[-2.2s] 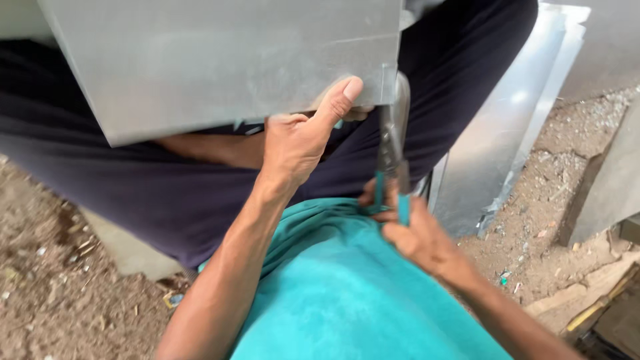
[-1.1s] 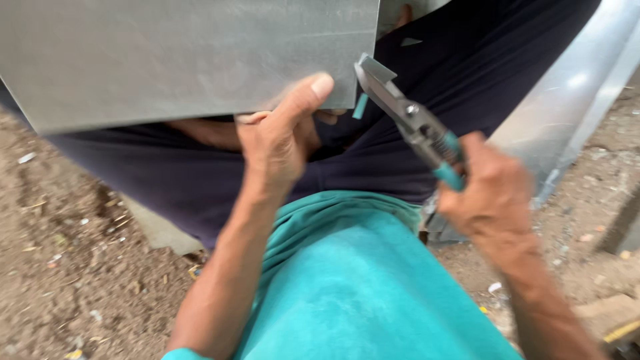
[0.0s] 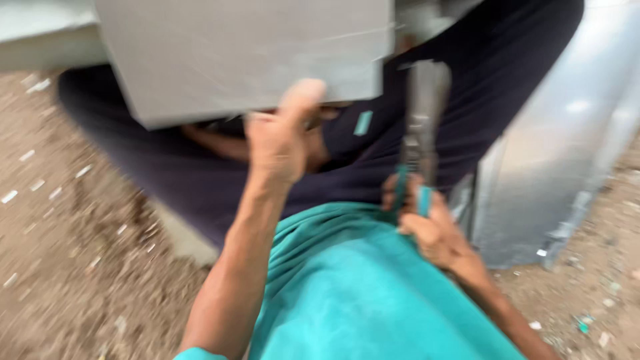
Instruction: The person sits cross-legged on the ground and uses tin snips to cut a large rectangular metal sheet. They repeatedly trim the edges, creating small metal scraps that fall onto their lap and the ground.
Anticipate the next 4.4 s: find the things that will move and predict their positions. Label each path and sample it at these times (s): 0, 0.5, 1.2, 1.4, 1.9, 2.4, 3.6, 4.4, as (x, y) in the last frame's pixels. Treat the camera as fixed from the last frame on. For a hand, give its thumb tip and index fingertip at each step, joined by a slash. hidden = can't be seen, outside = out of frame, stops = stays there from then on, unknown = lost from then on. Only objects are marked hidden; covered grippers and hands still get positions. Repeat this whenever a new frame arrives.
tin snips with teal handles: (420, 145) (414, 143) (352, 153) (325, 154) (369, 137) (401, 166) (401, 172) (372, 141)
large rectangular metal sheet: (250, 52) (298, 68) (237, 75) (224, 83) (253, 71) (315, 52) outside outside
left hand: (319, 84)/(322, 79) (403, 93)/(403, 81) (236, 145)/(215, 111) (233, 150)/(203, 115) (268, 140)/(256, 101) (232, 118)/(227, 102) (408, 88)/(391, 65) (243, 110)/(239, 95)
right hand: (404, 224)/(386, 192) (395, 212)/(382, 196) (390, 224)/(366, 191) (364, 215)/(345, 177) (410, 184)/(416, 183) (423, 230)/(407, 202) (413, 214)/(411, 210) (416, 197)/(389, 168)

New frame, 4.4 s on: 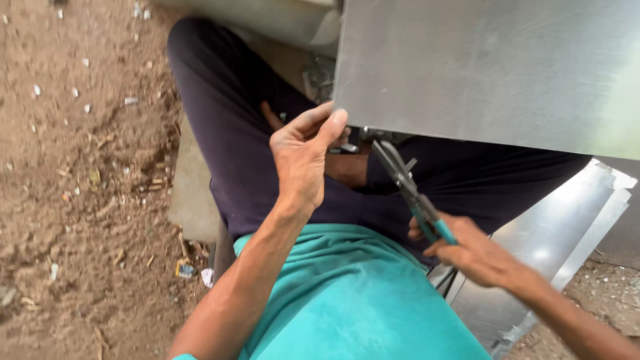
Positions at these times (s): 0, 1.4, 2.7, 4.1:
tin snips with teal handles: (410, 192) (438, 210) (459, 208) (470, 188)
large rectangular metal sheet: (490, 70) (472, 78) (478, 91) (406, 49)
left hand: (339, 119)/(337, 106) (440, 110)/(443, 116) (473, 75)/(471, 93) (496, 138)/(487, 131)
right hand: (437, 252)/(412, 220) (432, 264)/(423, 258) (447, 263)/(429, 238) (447, 246)/(434, 238)

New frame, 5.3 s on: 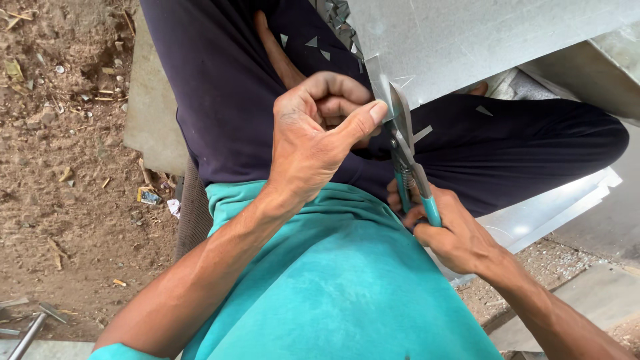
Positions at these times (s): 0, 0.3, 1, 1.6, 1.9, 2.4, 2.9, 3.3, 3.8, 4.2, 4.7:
tin snips with teal handles: (407, 155) (412, 162) (408, 158) (427, 177) (435, 175) (439, 168) (444, 173) (491, 177) (503, 168) (501, 171) (468, 187)
large rectangular metal sheet: (470, 35) (473, 40) (498, 50) (525, 44) (504, 21) outside outside outside outside outside outside
narrow metal offcut strip: hidden hidden (399, 126) (493, 122) (479, 116) (457, 106) (439, 99) hidden hidden hidden hidden
left hand: (379, 106)/(368, 102) (382, 116)/(350, 100) (409, 132)/(381, 102) (529, 141)/(452, 95) (511, 147)/(466, 119) (448, 130)/(450, 126) (440, 119)/(437, 102) (538, 99)/(529, 86) (543, 134)/(533, 118) (558, 132)/(546, 114) (528, 139)/(512, 125)
right hand: (423, 233)/(395, 189) (421, 218)/(414, 213) (431, 211)/(425, 208) (430, 232)/(425, 230) (426, 228)/(422, 229) (428, 226)/(422, 225) (433, 231)/(424, 226) (446, 234)/(439, 193) (467, 226)/(453, 191) (458, 234)/(444, 202) (449, 253)/(435, 201)

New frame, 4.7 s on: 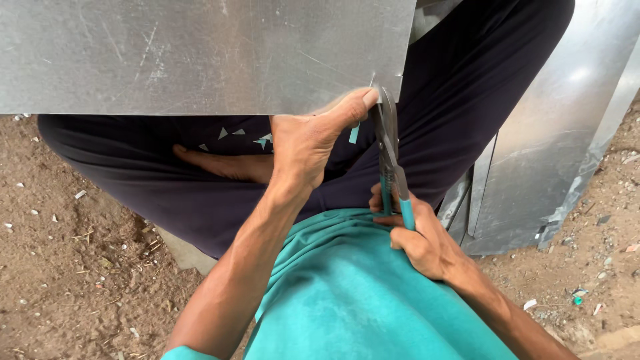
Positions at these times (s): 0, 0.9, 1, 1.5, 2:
tin snips with teal handles: (390, 160) (405, 166) (407, 171) (366, 156) (335, 158)
large rectangular metal sheet: (205, 55) (216, 69) (192, 87) (174, 97) (154, 112)
left hand: (370, 100)/(364, 91) (332, 124)/(318, 94) (264, 138)/(253, 105) (206, 156)/(190, 130) (208, 181)/(190, 148)
right hand: (396, 237)/(373, 188) (423, 239)/(402, 215) (432, 237)/(407, 211) (405, 221)/(387, 181) (376, 209)/(365, 185)

